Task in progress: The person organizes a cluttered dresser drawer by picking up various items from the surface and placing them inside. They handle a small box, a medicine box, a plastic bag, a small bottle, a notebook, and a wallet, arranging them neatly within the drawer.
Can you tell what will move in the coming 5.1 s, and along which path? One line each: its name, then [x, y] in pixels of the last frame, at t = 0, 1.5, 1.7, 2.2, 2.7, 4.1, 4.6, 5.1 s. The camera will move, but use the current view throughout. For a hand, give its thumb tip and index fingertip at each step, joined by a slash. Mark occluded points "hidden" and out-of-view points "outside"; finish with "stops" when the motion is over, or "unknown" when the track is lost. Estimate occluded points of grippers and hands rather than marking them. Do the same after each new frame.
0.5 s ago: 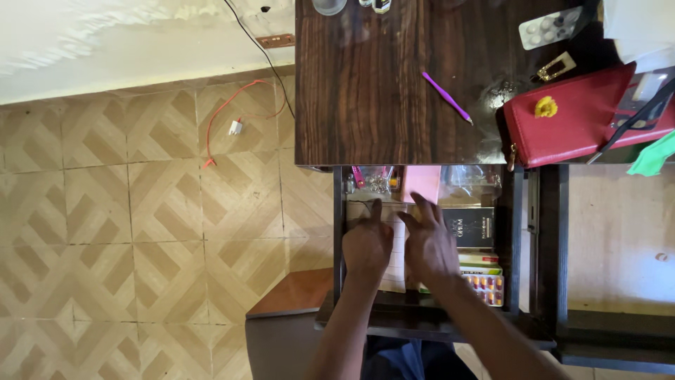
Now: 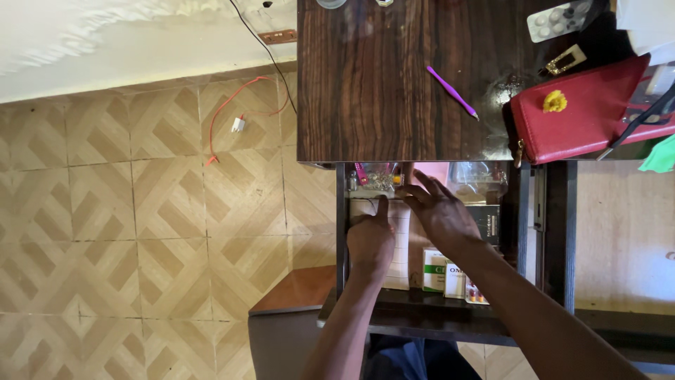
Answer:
small clear bottle: hidden hidden hidden hidden hidden [451, 260] [448, 249] [438, 243]
left hand: [386, 219]/[381, 194] [386, 193]/[356, 183] [381, 195]/[355, 191] [378, 185]/[362, 191] [383, 202]/[365, 202] [388, 195]/[375, 185] [390, 210]/[376, 202] [373, 207]/[372, 190]
right hand: [435, 210]/[401, 192] [401, 198]/[399, 170] [408, 213]/[403, 180] [404, 207]/[398, 181] [393, 186]/[384, 163] [449, 267]/[438, 248] [447, 259]/[433, 237] [438, 252]/[425, 231]

